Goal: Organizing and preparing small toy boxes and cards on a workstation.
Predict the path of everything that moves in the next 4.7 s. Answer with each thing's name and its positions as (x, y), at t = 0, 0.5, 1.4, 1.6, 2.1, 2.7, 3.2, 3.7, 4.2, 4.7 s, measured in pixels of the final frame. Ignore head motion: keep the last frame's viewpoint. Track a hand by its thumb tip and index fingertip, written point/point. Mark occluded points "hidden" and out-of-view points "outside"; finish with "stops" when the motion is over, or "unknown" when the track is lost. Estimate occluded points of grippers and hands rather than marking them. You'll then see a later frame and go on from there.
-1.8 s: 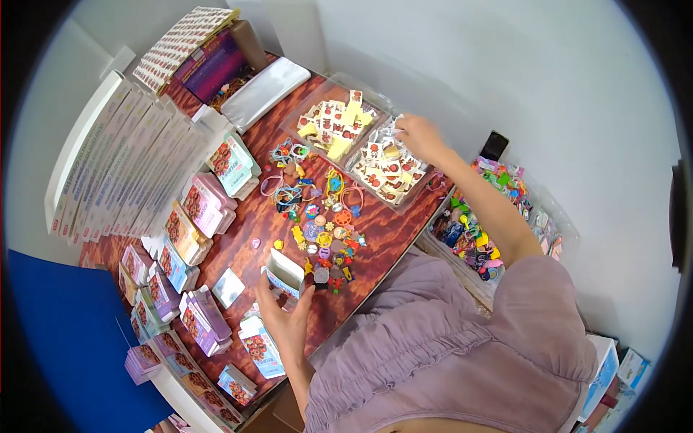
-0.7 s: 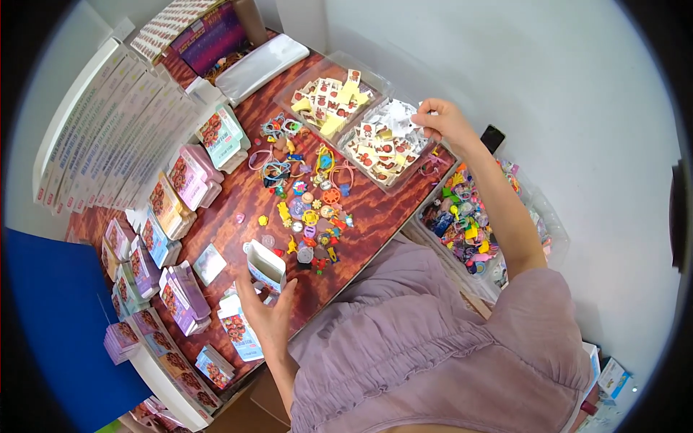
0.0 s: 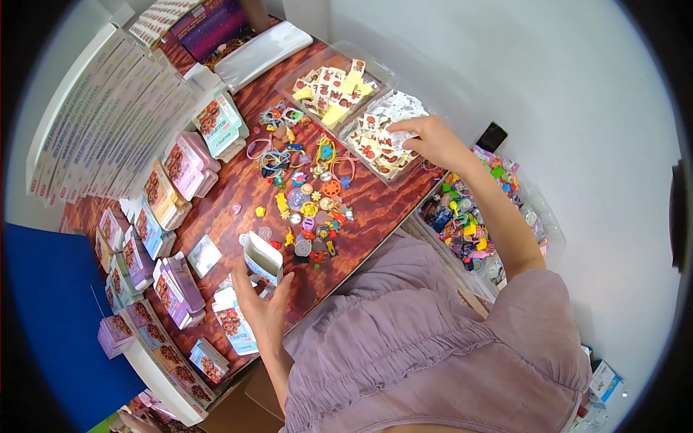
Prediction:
blue cartoon toy box: (262, 260) (267, 256) (277, 283) (277, 279) (270, 278) (249, 296) (265, 300) (274, 312) (275, 306) (288, 307)
bunch of small cartoon stickers: (402, 137) (417, 113) (278, 244) (282, 246) hidden hidden hidden hidden hidden hidden
left hand: (288, 276)/(247, 255) (295, 271)/(250, 248) (309, 270)/(265, 257) (311, 269)/(269, 258) (308, 267)/(262, 259) (306, 277)/(249, 273) (292, 280)/(253, 263) (298, 294)/(270, 271) (297, 291)/(265, 274) (307, 296)/(270, 270)
right hand: (404, 144)/(394, 132) (408, 128)/(410, 126) (293, 260)/(271, 256) (297, 259)/(270, 244) (295, 320)/(269, 314) (304, 307)/(286, 298) (292, 254)/(285, 246) (295, 267)/(288, 257) (296, 262)/(279, 249) (297, 264)/(296, 263)

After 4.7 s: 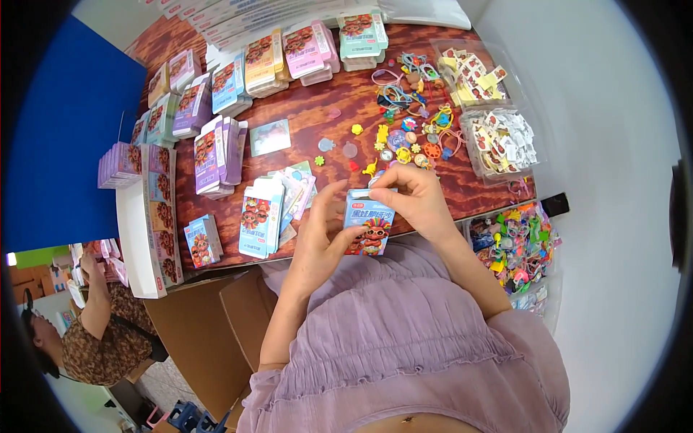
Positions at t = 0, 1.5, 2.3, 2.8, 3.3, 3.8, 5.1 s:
blue cartoon toy box: (368, 222) (190, 238) (189, 243) stops
blue cartoon toy box: (256, 220) (248, 229) (328, 256) (335, 241) (349, 233) (344, 237) (343, 244)
left hand: (360, 229)/(341, 184) (216, 239)/(171, 225) (335, 262)/(351, 238) (317, 231)/(342, 217) (335, 237)/(315, 203) (332, 239)/(321, 212) (331, 240)/(334, 211)
right hand: (374, 193)/(373, 192) (260, 214)/(248, 197) (340, 235)/(338, 231) (347, 216)/(333, 208) (355, 208)/(357, 185) (359, 217)/(351, 202) (365, 226)/(355, 213)

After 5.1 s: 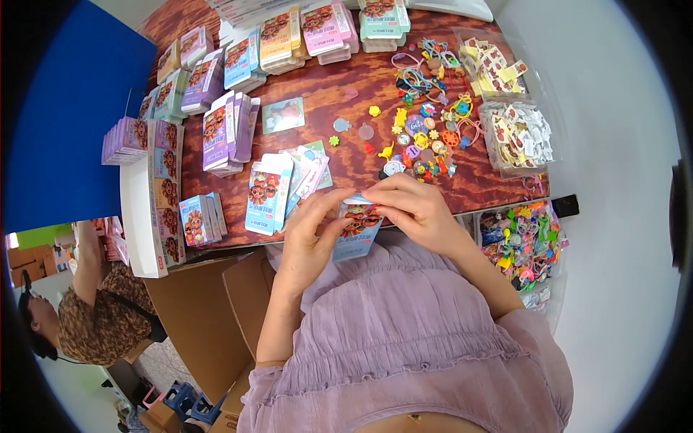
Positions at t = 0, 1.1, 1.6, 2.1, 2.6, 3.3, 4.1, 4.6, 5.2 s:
blue cartoon toy box: (356, 227) (295, 205) (282, 199) (289, 205) (289, 203) (306, 205) (325, 190) (319, 189) (349, 199)
green picture card: (283, 115) (283, 115) (279, 116) (285, 115) (307, 112) (320, 181) hidden hidden hidden
blue hair tie with dark bow: (412, 86) (412, 86) (412, 86) (412, 86) (412, 86) (412, 86) (412, 84) (454, 123) (418, 117)
left hand: (343, 223)/(347, 193) (319, 240)/(285, 190) (297, 220)/(274, 191) (305, 222)/(275, 192) (301, 221)/(265, 189) (319, 224)/(285, 187) (331, 214)/(305, 174) (332, 213)/(300, 175) (352, 235)/(331, 180)
right hand: (380, 211)/(370, 196) (324, 186)/(318, 180) (292, 110)/(290, 95) (292, 113)/(282, 100) (304, 103)/(301, 93) (326, 185)/(327, 143) (407, 84)/(414, 85) (465, 79)/(451, 77) (416, 99)/(416, 95)

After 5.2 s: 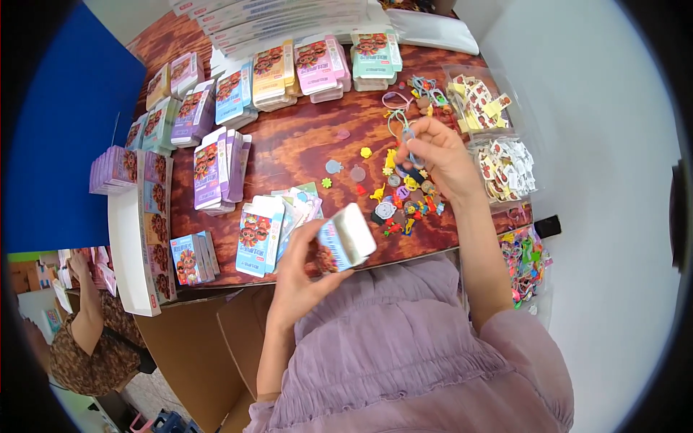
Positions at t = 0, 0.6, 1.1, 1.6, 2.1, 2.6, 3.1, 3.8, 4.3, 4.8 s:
blue cartoon toy box: (342, 241) (326, 223) (323, 231) (325, 225) (345, 213) (327, 217) (322, 219) stops
bunch of small cartoon stickers: hidden hidden hidden hidden (521, 177) (531, 171) (522, 172) (520, 179) (504, 184) (509, 175)
left hand: (346, 276)/(324, 223) (335, 249)/(307, 211) (339, 248)/(306, 215) (339, 249)/(306, 212) (354, 240)/(329, 200) (339, 241)/(310, 205) (336, 244)/(307, 207) stops
right hand: (409, 143)/(408, 139) (372, 145)/(373, 137) (340, 219)/(325, 198) (428, 197)/(424, 192) (516, 180)/(519, 182) (527, 169)/(524, 178) (516, 176)/(519, 164) (514, 176)/(520, 177) (502, 191)/(504, 180) (507, 177)/(508, 173)

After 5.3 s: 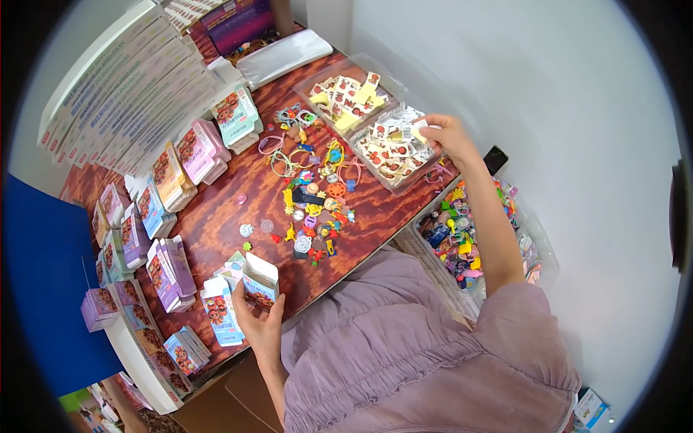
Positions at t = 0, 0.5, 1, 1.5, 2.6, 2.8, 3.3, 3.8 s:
blue cartoon toy box: (260, 283) (260, 284) (264, 283) (302, 258) (270, 273) (287, 273) (295, 286) (303, 285)
bunch of small cartoon stickers: (420, 131) (400, 147) (427, 137) (328, 226) hidden hidden hidden hidden
left hand: (280, 299)/(243, 279) (282, 300)/(244, 280) (285, 298)/(248, 277) (316, 275)/(280, 253) (303, 276)/(258, 265) (307, 276)/(269, 251) (301, 286)/(272, 265) (310, 291)/(274, 259)
right hand: (418, 132)/(415, 130) (400, 150)/(394, 137) (423, 137)/(425, 133) (328, 227)/(325, 219) (292, 261)/(283, 243) (309, 244)/(300, 228) (311, 265)/(297, 259) (306, 257)/(305, 255)

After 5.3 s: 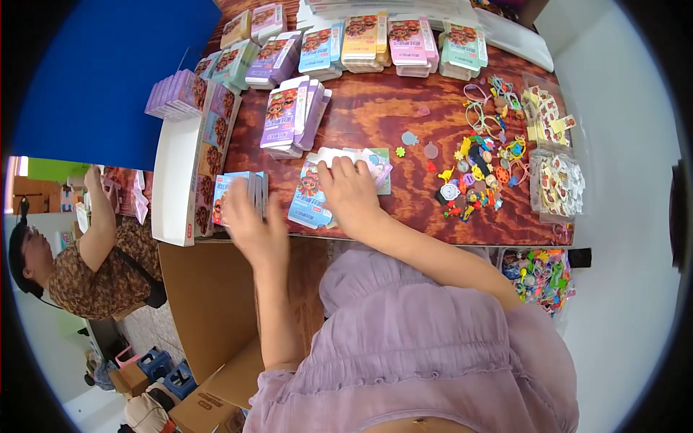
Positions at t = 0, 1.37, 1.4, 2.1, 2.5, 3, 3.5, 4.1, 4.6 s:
blue cartoon toy box: (310, 192) (409, 220) (411, 216) (415, 232) (425, 245) (416, 241) (407, 241) (326, 192) (326, 193)
purple picture card: hidden (386, 167) (386, 167) (386, 167) (386, 167) (386, 167) (386, 167) (369, 164) (405, 165)
left hand: (273, 197)/(242, 174) (389, 212)/(398, 199) (385, 206)/(392, 192) (400, 228)/(404, 206) (408, 238)/(408, 202) (403, 232)/(406, 199) (391, 226)/(402, 202) (338, 196)/(314, 171) (336, 195)/(316, 172)
right hand: (328, 192)/(324, 163) (424, 197)/(416, 193) (427, 193)/(419, 189) (429, 220)/(429, 209) (434, 216)/(433, 214) (439, 232)/(431, 217) (429, 222)/(417, 208) (366, 182)/(371, 157) (411, 157)/(413, 157)

